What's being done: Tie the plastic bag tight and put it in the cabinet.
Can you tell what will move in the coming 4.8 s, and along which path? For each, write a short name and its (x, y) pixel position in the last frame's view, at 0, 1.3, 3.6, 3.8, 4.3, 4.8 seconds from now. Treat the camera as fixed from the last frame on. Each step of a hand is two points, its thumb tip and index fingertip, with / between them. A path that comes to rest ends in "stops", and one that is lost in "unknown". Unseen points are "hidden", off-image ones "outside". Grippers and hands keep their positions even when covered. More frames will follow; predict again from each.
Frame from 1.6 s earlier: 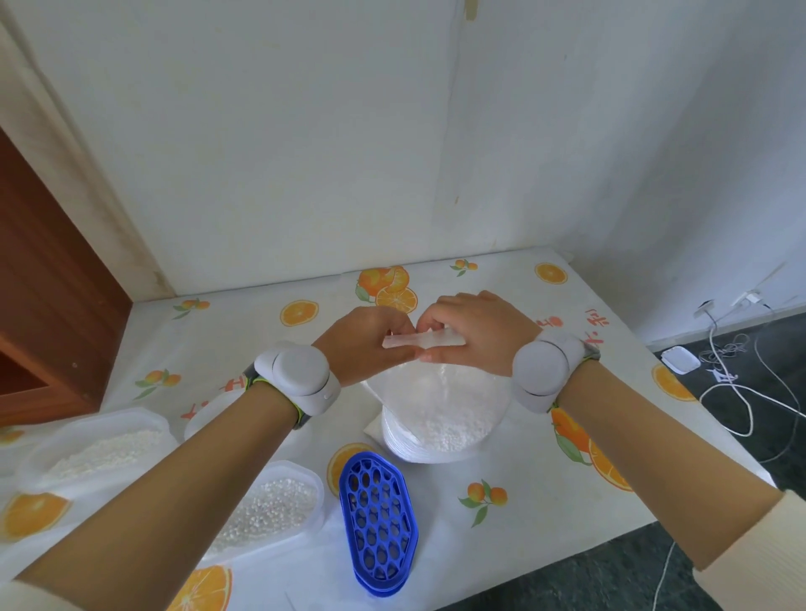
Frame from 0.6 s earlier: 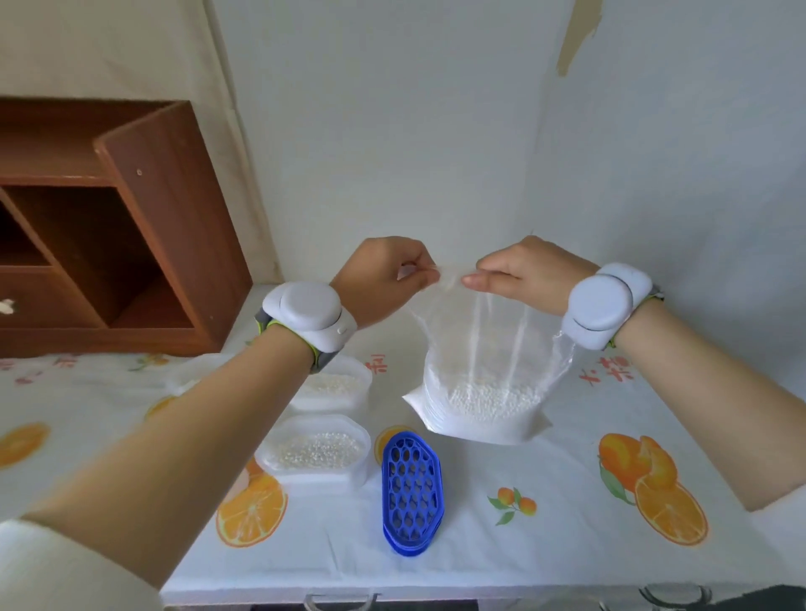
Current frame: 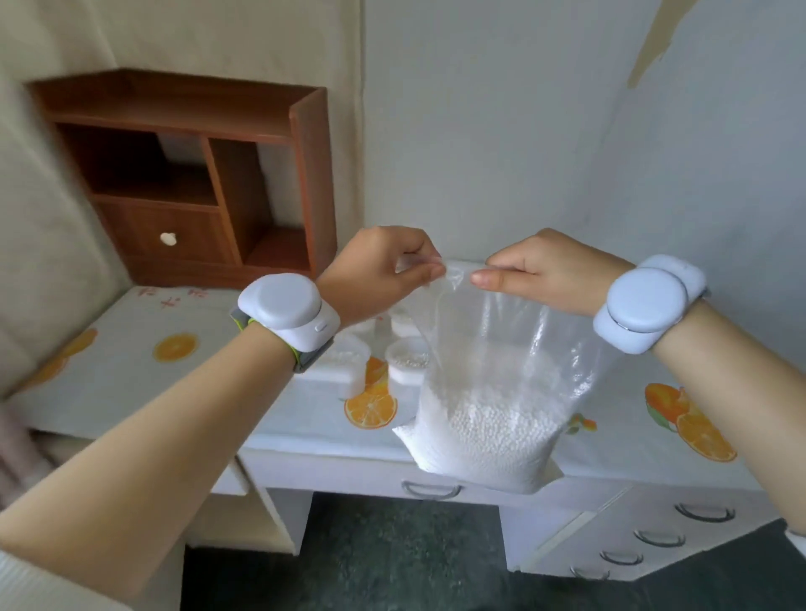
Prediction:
clear plastic bag of white granules: (494, 388) outside (229, 493) (236, 488) stops
left hand: (443, 267)/(438, 276) outside (212, 534)/(194, 522) (194, 572)/(181, 565) outside outside
right hand: (469, 271)/(529, 275) outside/(258, 610) (232, 477)/(240, 479) (206, 529)/(204, 539) outside outside

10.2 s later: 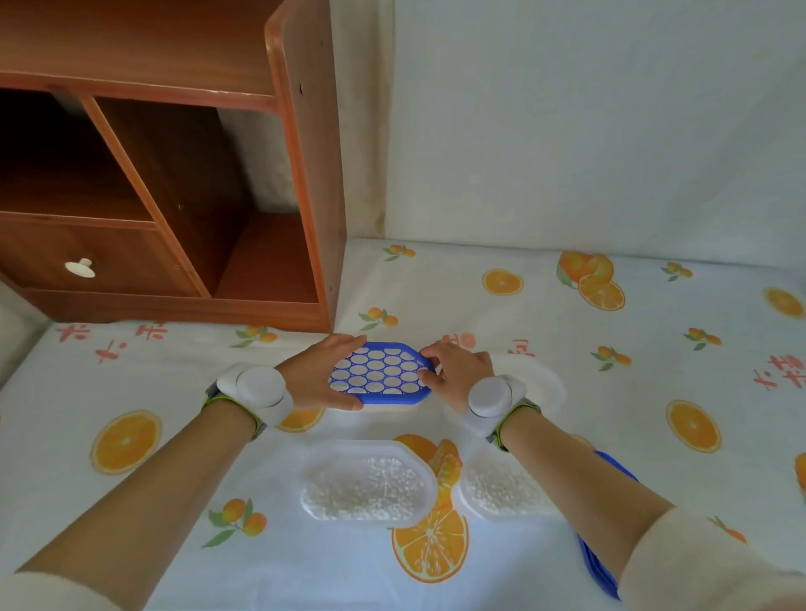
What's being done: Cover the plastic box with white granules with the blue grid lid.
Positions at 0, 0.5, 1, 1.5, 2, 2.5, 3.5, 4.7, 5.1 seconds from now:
blue grid lid: (600, 554) (600, 554) (600, 554) (600, 554) (600, 554) (619, 527) (556, 358) (520, 380) (518, 382)
left hand: (367, 403)/(368, 332) (380, 353)/(375, 312) (372, 354)/(371, 326) (397, 353)/(390, 318) (502, 372)/(491, 341) (501, 383)/(492, 347) (565, 364)/(531, 338) (529, 384)/(510, 329) (506, 366)/(504, 331)
right hand: (420, 363)/(419, 349) (392, 334)/(393, 319) (379, 350)/(382, 343) (440, 340)/(442, 320) (580, 443)/(597, 410) (575, 471)/(594, 436) (563, 294)/(562, 294) (531, 354)/(523, 333) (522, 356)/(504, 352)

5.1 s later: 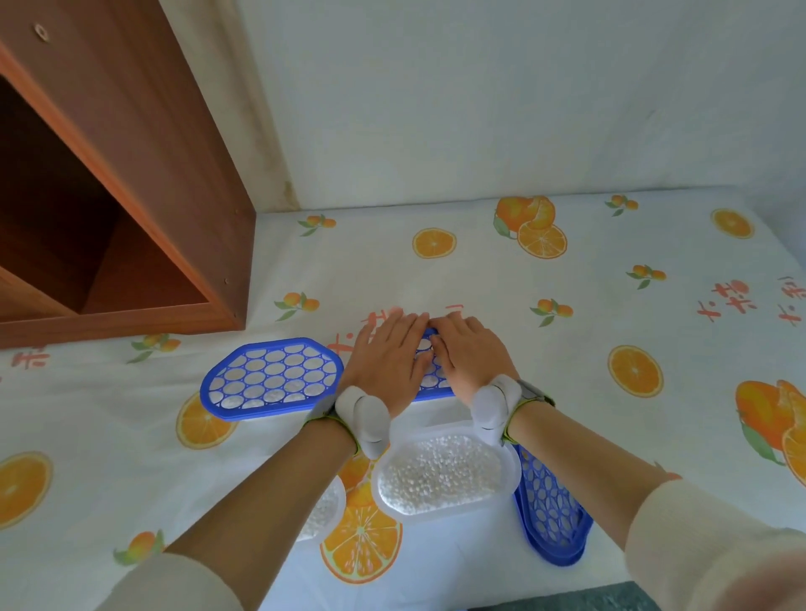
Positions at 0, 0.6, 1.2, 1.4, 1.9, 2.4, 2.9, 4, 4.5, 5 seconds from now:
blue grid lid: (552, 501) (552, 501) (560, 414) (475, 409) (307, 475) (265, 516) (254, 528) (242, 501) stops
blue grid lid: hidden hidden (550, 521) (550, 521) (550, 521) (550, 521) (550, 521) (550, 521) (549, 499) (509, 447)
left hand: (424, 345)/(423, 305) (426, 347)/(416, 307) (432, 363)/(419, 313) (465, 383)/(461, 343) (329, 529)/(323, 399) (267, 565)/(279, 437) (267, 504)/(274, 412) (405, 417)/(403, 370) (441, 431)/(436, 381) (505, 430)/(476, 372)
right hand: (435, 334)/(428, 326) (513, 413)/(540, 382) (515, 361)/(554, 297) (446, 331)/(471, 281) (361, 394)/(346, 389) (325, 476)/(302, 438) (288, 442)/(286, 397) (514, 404)/(518, 373) (510, 470)/(537, 407) (466, 380)/(503, 299)

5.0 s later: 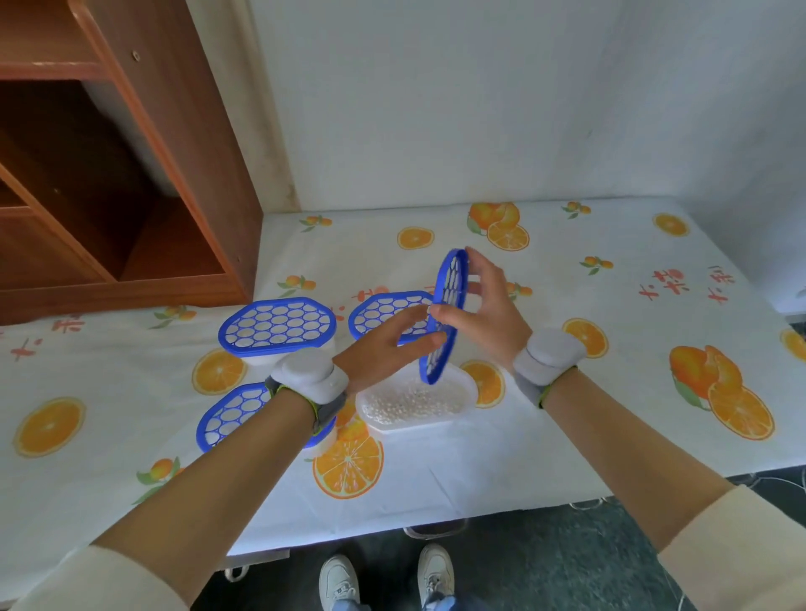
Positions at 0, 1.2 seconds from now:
blue grid lid: (445, 315) (422, 391)
left hand: (454, 334)/(440, 311) (424, 430)/(421, 350)
right hand: (428, 308)/(457, 251) (453, 367)/(447, 357)

